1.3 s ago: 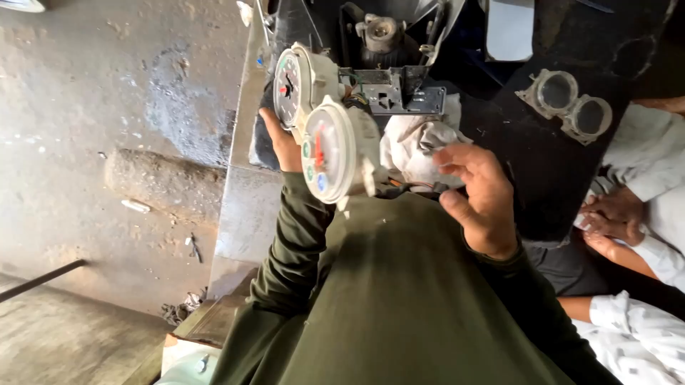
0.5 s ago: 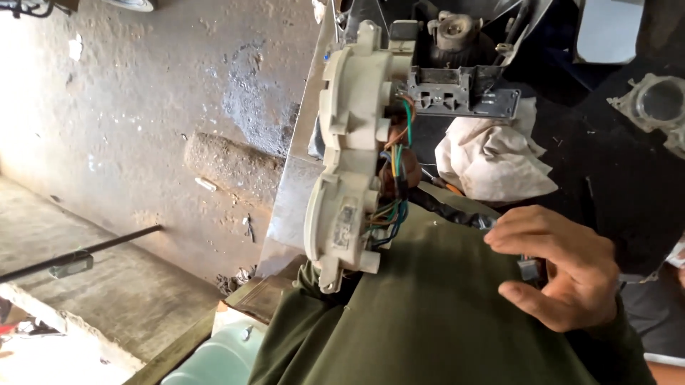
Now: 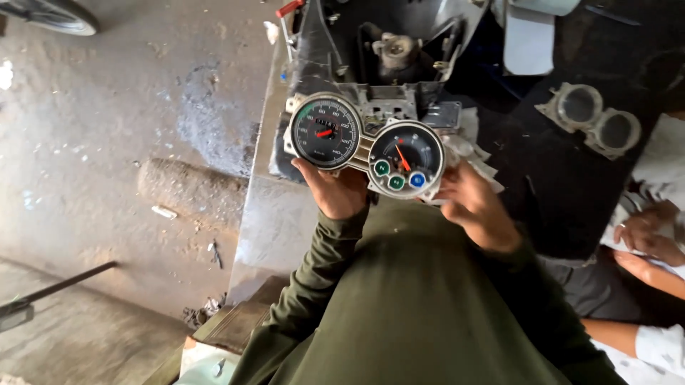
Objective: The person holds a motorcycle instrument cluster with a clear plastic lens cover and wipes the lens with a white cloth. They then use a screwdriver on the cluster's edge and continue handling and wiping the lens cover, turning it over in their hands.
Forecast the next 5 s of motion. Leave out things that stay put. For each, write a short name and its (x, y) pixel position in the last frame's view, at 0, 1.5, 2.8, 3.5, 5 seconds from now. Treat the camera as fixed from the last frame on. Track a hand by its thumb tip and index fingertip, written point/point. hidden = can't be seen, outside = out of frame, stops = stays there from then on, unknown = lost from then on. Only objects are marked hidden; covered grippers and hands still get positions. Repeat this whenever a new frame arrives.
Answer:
twin-dial instrument cluster: (366, 147) (387, 155) (344, 165) (343, 153) (281, 161)
clear plastic twin lens cover: (594, 120) (588, 110) (512, 167) (384, 180) (280, 169)
white cloth: (469, 153) (469, 153) (469, 153) (469, 153) (505, 179)
left hand: (293, 162)/(324, 124) (334, 123)/(373, 114) (288, 158)/(310, 137) (305, 152)/(316, 151) (281, 172)/(353, 137)
right hand: (443, 211)/(427, 160) (571, 142)/(594, 112) (544, 203)/(474, 174) (426, 198)/(385, 177) (552, 179)/(543, 156)

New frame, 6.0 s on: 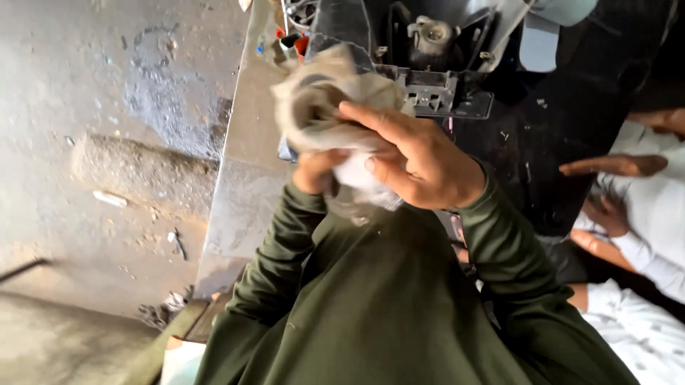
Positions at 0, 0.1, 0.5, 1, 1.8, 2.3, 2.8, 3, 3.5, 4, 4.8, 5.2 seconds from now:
twin-dial instrument cluster: (358, 147) (357, 146) (357, 143) (413, 141) (579, 90) (575, 84) (596, 89) stops
clear plastic twin lens cover: (334, 134) (302, 145) (187, 172) (209, 162) (399, 176) (431, 189) (458, 158) (447, 158) (444, 189) (399, 194) (278, 184) (321, 156)
white cloth: (348, 134) (334, 143) (197, 164) (207, 156) (370, 176) (424, 175) (428, 151) (426, 157) (378, 123) (389, 173) (497, 153) (414, 138)
left hand: (341, 156)/(352, 129) (298, 164)/(314, 144) (183, 169)/(198, 156) (188, 163)/(201, 153) (390, 179)/(406, 173) (430, 191)/(440, 176) (478, 181)/(473, 119) (462, 189)/(421, 120) (446, 261)/(401, 139) (415, 224)/(346, 136) (204, 215)/(280, 130) (323, 175)/(325, 113)
right hand: (372, 154)/(352, 103) (397, 130)/(385, 78) (365, 170)/(367, 117) (417, 173)/(451, 118) (565, 97)/(608, 98) (556, 102)/(595, 95) (472, 162)/(478, 131) (459, 134)/(454, 122) (404, 210)/(420, 165) (446, 169)/(431, 134) (527, 119)/(497, 105) (351, 203)/(337, 192)

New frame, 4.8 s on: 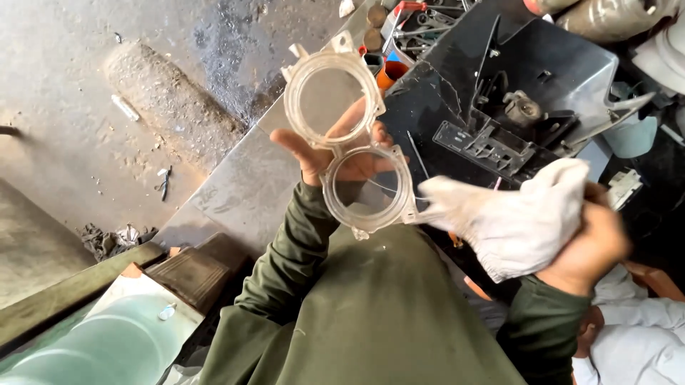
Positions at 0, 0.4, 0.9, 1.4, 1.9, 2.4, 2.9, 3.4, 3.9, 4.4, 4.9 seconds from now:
clear plastic twin lens cover: (349, 144) (397, 139) (419, 142) (376, 161) (391, 148) (403, 158) (423, 172) (452, 182) (406, 174) (411, 185) (423, 210)
white cloth: (514, 219) (463, 171) (438, 192) (516, 247) (522, 263) (469, 216) (451, 224) (469, 232) (458, 217) (423, 245) (420, 272)
left hand: (270, 138)/(375, 98) (403, 153)/(410, 108) (416, 205)/(433, 111) (286, 214)/(418, 84) (278, 157)/(432, 89) (334, 247)/(415, 100) (364, 260)/(438, 121) (408, 278)/(477, 134) (359, 251)/(401, 124) (360, 274)/(410, 129) (387, 280)/(437, 159)
right hand: (590, 188)/(567, 167) (411, 191)/(405, 174) (414, 214)/(411, 206) (572, 243)/(564, 223) (589, 273)/(587, 244) (448, 239)/(438, 223) (430, 237)/(429, 225) (436, 250)/(426, 236) (417, 234)/(423, 226) (418, 228)/(426, 222) (422, 235)/(428, 225)

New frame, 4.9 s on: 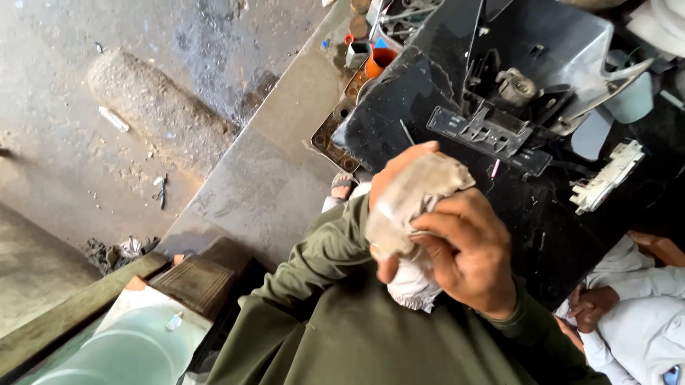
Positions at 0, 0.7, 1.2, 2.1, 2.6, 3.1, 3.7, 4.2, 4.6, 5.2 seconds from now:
clear plastic twin lens cover: (414, 203) (454, 216) (448, 226) (414, 208) (428, 205) (439, 189) (373, 171) (393, 176) (400, 185) (378, 183)
white cloth: (415, 267) (452, 284) (422, 296) (494, 202) (460, 230) (449, 231) (463, 224) (440, 195) (442, 199) (531, 209)
left hand: (383, 276)/(424, 150) (436, 272)/(445, 153) (427, 289)/(441, 161) (370, 183)/(445, 166) (417, 240)/(442, 163) (422, 247)/(444, 144) (300, 138)/(395, 118) (340, 155)/(410, 120) (359, 189)/(407, 132) (300, 138)/(407, 126)
right hand: (415, 229)/(421, 218) (479, 235)/(459, 198) (447, 260)/(436, 239) (492, 181)/(508, 169) (466, 181)/(479, 184) (457, 187)/(460, 184) (485, 207)/(488, 203) (437, 194)/(441, 185) (440, 199)/(446, 193) (638, 197)/(642, 194)

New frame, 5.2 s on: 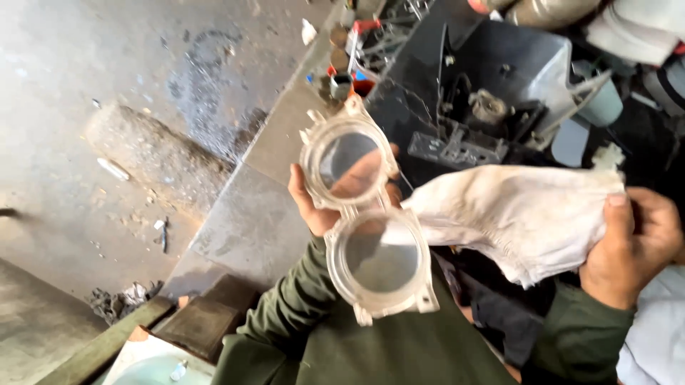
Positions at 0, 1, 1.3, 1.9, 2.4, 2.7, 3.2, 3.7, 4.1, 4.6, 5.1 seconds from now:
clear plastic twin lens cover: (364, 212) (347, 220) (327, 222) (315, 220) (365, 220) (375, 219) (361, 234) (364, 231) (370, 230) (369, 226) (372, 224)
white cloth: (514, 219) (435, 184) stops
orange-handled screwdriver: hidden (402, 205) (392, 189) (409, 205) stops
small thin metal blade: (527, 242) (527, 242) (527, 242) (527, 242) (518, 237) (537, 241) (501, 274) (444, 260) (436, 266) (433, 255) (427, 256)
left hand: (286, 179)/(383, 156) (270, 189)/(359, 161) (251, 206)/(335, 174) (245, 208)/(323, 174) (298, 182)/(381, 173) (305, 181)/(394, 176) (281, 210)/(327, 175) (284, 212)/(348, 182) (298, 196)/(343, 171) (297, 188)/(360, 171) (297, 188)/(365, 170)
right hand: (612, 197)/(616, 193) (414, 225)/(418, 225) (385, 205)/(395, 199) (420, 205)/(423, 207) (508, 243)/(516, 239) (514, 239)/(518, 238) (467, 265)/(458, 235) (478, 264)/(434, 230) (476, 259)/(440, 237) (484, 263)/(444, 234) (473, 253)/(441, 233)

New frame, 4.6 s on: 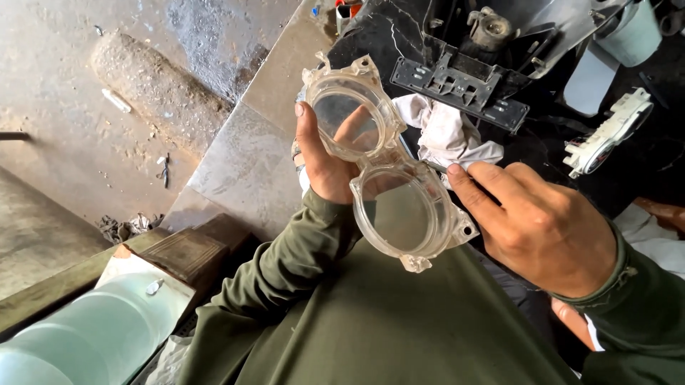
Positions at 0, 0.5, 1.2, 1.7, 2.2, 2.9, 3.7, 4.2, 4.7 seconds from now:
clear plastic twin lens cover: (378, 160) (381, 159) (388, 162) (389, 163) (392, 165) (398, 172) (388, 165) (392, 171) (404, 177)
small thin metal blade: (437, 167) (433, 165) (444, 166) (440, 177) (436, 179) (441, 195) (435, 178) (448, 179) (456, 189)
left hand: (300, 102)/(375, 105) (300, 104)/(381, 104) (308, 107)/(382, 95) (319, 102)/(399, 94) (342, 112)/(390, 87) (362, 131)/(408, 113) (354, 167)/(367, 98) (320, 139)/(381, 90) (351, 157)/(392, 98)
right hand: (499, 206)/(458, 170) (488, 194)/(455, 167) (499, 200)/(466, 168) (485, 198)/(462, 179) (476, 204)/(468, 180) (480, 214)/(469, 194) (467, 216)/(451, 186) (480, 213)/(462, 192) (484, 218)/(474, 201)

